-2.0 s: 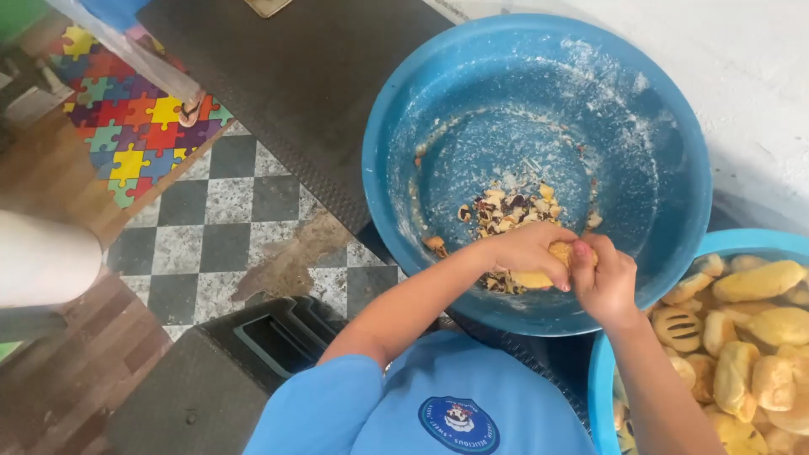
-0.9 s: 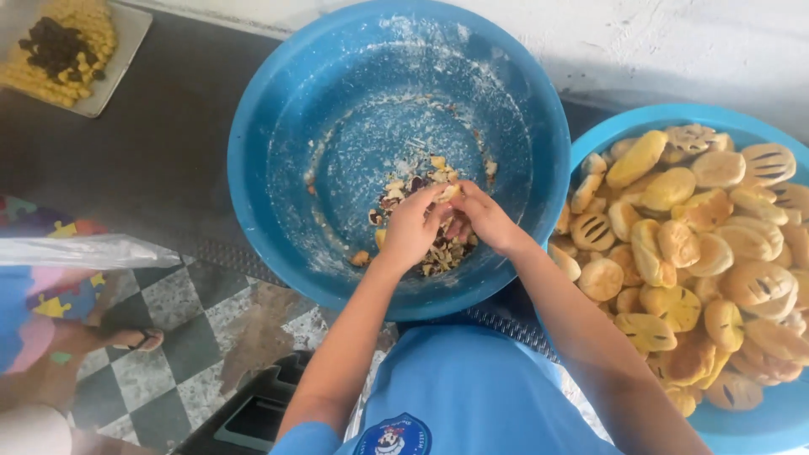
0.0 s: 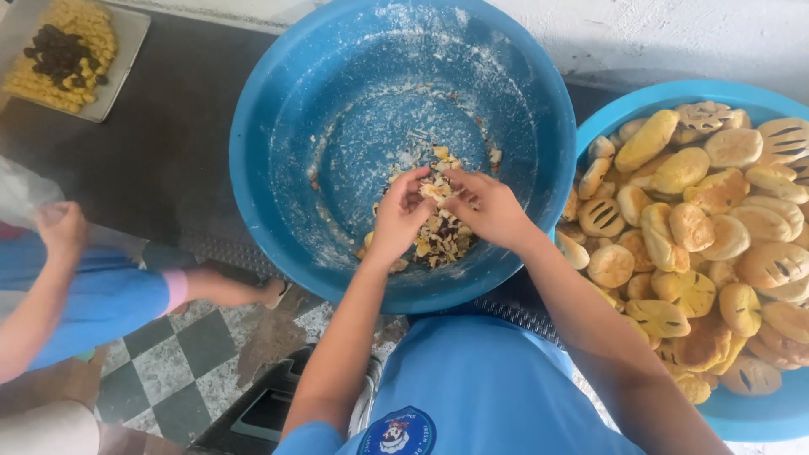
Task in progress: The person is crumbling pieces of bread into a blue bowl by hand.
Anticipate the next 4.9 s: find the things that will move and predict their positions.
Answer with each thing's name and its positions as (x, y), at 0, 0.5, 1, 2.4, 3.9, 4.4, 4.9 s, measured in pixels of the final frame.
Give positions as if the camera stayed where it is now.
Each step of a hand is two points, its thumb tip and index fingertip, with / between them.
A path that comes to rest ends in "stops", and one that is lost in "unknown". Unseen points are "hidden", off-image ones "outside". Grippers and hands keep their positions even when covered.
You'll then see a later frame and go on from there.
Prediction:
yellow bread roll: (370, 240) (370, 240) (392, 258) (418, 204) (435, 198) (431, 198) (422, 184)
left hand: (433, 200)/(424, 168) (446, 202)/(448, 188) (399, 259)/(385, 230) (413, 186)/(417, 179) (446, 182)/(437, 176) (439, 174)/(444, 186) (421, 166)/(424, 174)
right hand: (450, 202)/(445, 170) (454, 179)/(450, 181) (479, 179)/(469, 168) (477, 172)/(472, 153) (450, 197)/(448, 186) (452, 189)/(445, 182) (459, 195)/(446, 184)

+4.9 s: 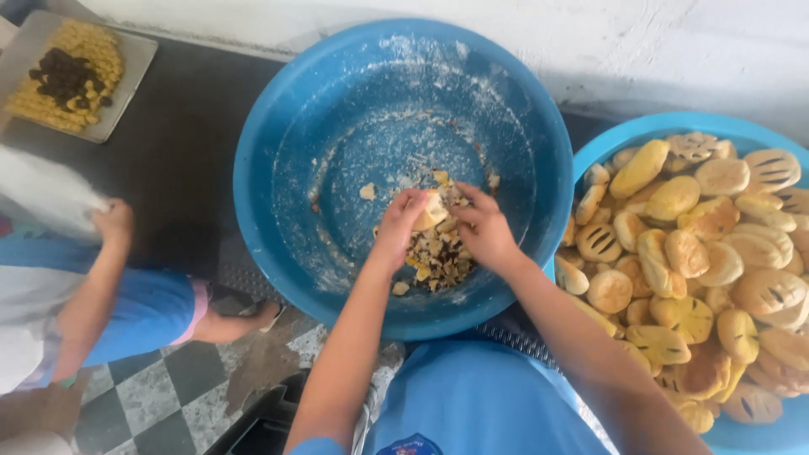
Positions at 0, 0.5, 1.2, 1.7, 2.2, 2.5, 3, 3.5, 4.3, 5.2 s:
yellow bread roll: (430, 211) (442, 214) (444, 229) (433, 237) (442, 233) (431, 234) (441, 238) (436, 247) (440, 239) (437, 224)
left hand: (425, 192)/(427, 199) (450, 205)/(447, 207) (443, 198)/(447, 214) (439, 212)/(439, 218) (456, 220)/(452, 211) (438, 211)/(441, 209) (449, 210)/(443, 211) (448, 221)/(446, 224) (453, 207)/(450, 222) (454, 224)/(454, 211)
right hand: (462, 220)/(449, 210) (456, 227)/(457, 217) (455, 233)/(460, 234) (483, 203)/(475, 196) (454, 226)/(450, 220) (467, 217)/(456, 220) (452, 228)/(448, 210) (460, 216)/(458, 220) (442, 241)/(434, 234) (457, 213)/(449, 217)

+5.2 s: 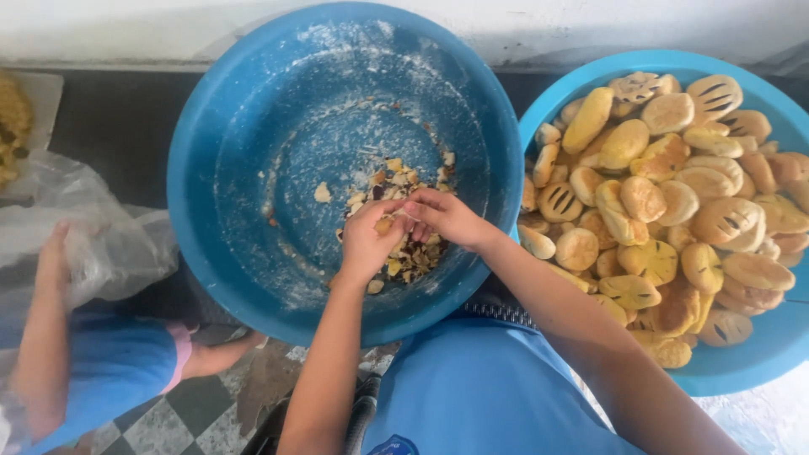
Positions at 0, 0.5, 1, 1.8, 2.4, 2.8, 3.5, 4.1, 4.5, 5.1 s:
yellow bread roll: (391, 221) (402, 231) (392, 219) (404, 221) (385, 212) (407, 217) (405, 220) (397, 232) (396, 215) (404, 212)
left hand: (407, 218)/(404, 204) (410, 220)/(412, 212) (389, 197)/(391, 189) (398, 204)/(405, 205) (362, 193)/(375, 193) (399, 204)/(401, 205) (391, 197)/(402, 213) (398, 202)/(402, 214) (409, 215)/(406, 200) (412, 211)/(413, 214)
right hand: (408, 206)/(401, 211) (418, 210)/(404, 211) (420, 214)/(404, 201) (409, 225)/(406, 218) (407, 218)/(392, 199) (411, 225)/(411, 220) (410, 228)/(408, 219) (425, 199)/(415, 195) (414, 210)/(407, 211) (437, 205)/(413, 174)

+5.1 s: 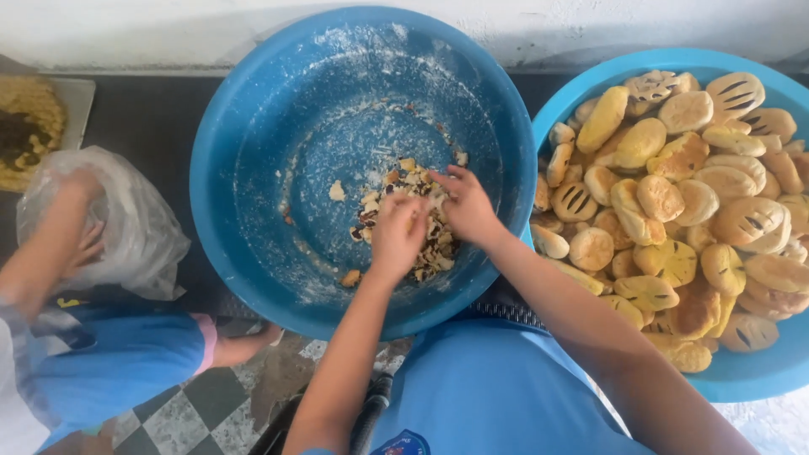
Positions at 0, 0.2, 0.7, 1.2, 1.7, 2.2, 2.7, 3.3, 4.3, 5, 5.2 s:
yellow bread roll: (418, 210) (396, 192) (412, 222) (402, 227) (412, 222) (405, 227) (424, 214) (403, 211) (404, 215) (424, 203) (410, 202)
left hand: (426, 210)/(427, 213) (401, 194)/(390, 186) (412, 197)/(417, 217) (380, 190)/(404, 213) (407, 195)/(411, 218) (386, 191)/(402, 206) (422, 197)/(423, 199) (387, 185)/(407, 197) (395, 188)/(402, 208) (415, 197)/(417, 195) (410, 205)/(412, 183)
right hand: (451, 204)/(428, 173) (430, 205)/(420, 179) (416, 233)/(411, 224) (411, 217)/(405, 198) (412, 234)/(411, 232) (409, 239)/(401, 219) (428, 210)/(424, 209) (429, 208)/(422, 192) (440, 217)/(417, 198) (440, 200)/(434, 191) (446, 204)/(429, 194)

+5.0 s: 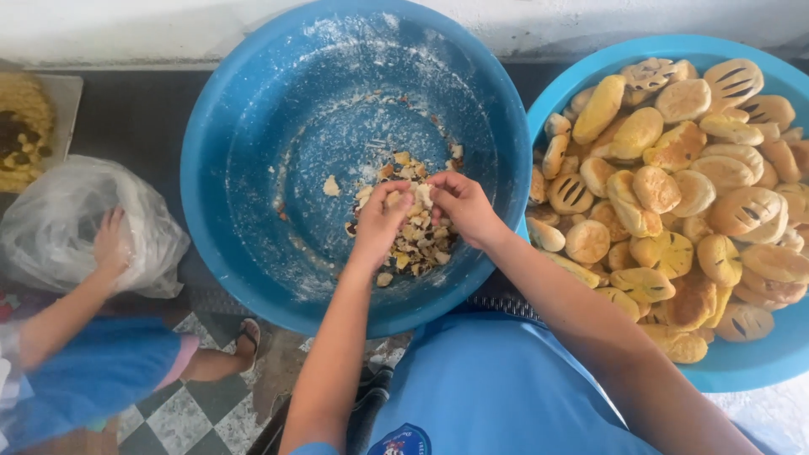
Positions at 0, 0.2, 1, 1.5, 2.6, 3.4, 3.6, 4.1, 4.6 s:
yellow bread roll: (416, 195) (401, 194) (382, 197) hidden hidden hidden hidden hidden hidden
bread roll with dark filling: (555, 154) (555, 154) (555, 154) (554, 148) (421, 221) (416, 229) (412, 226) (400, 206) (398, 208)
left hand: (406, 189)/(408, 187) (401, 197)/(403, 175) (381, 194)/(383, 185) (381, 192)/(374, 178) (432, 238)/(423, 222) (424, 250)/(425, 237) (418, 242)/(425, 234) (425, 204)/(412, 182) (419, 204)/(411, 187)
right hand: (432, 192)/(425, 182) (438, 196)/(421, 186) (444, 191)/(432, 182) (550, 147)/(558, 140) (429, 216)/(445, 230) (423, 240)/(428, 227) (419, 228)/(424, 222) (428, 191)/(422, 183) (417, 211)/(420, 210)

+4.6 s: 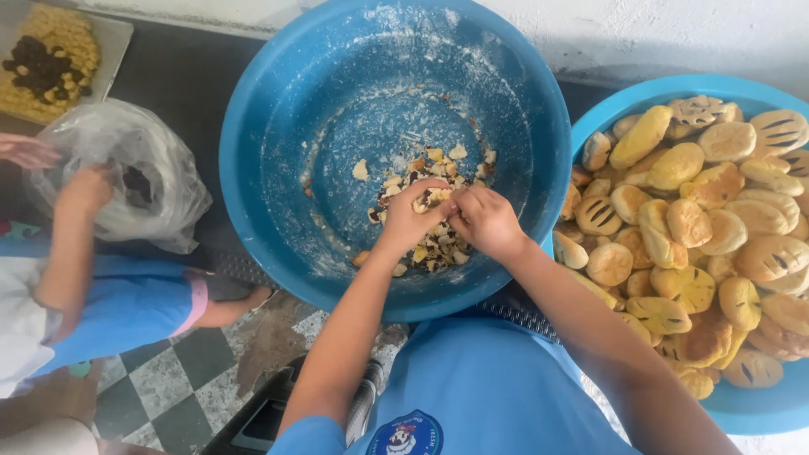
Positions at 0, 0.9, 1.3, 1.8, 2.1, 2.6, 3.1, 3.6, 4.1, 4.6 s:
left hand: (456, 197)/(449, 180) (429, 176)/(440, 187) (444, 179)/(444, 199) (437, 173)/(434, 176) (437, 178)/(439, 195) (423, 171)/(424, 179) (440, 181)/(441, 197) (413, 171)/(425, 174) (427, 177)/(426, 192) (449, 186)/(426, 177)
right hand: (450, 205)/(454, 204) (434, 213)/(433, 187) (444, 204)/(453, 196) (440, 213)/(445, 193) (443, 214)/(442, 207) (457, 209)/(438, 184) (450, 207)/(443, 202) (433, 213)/(441, 197) (447, 207)/(440, 198) (444, 209)/(447, 207)

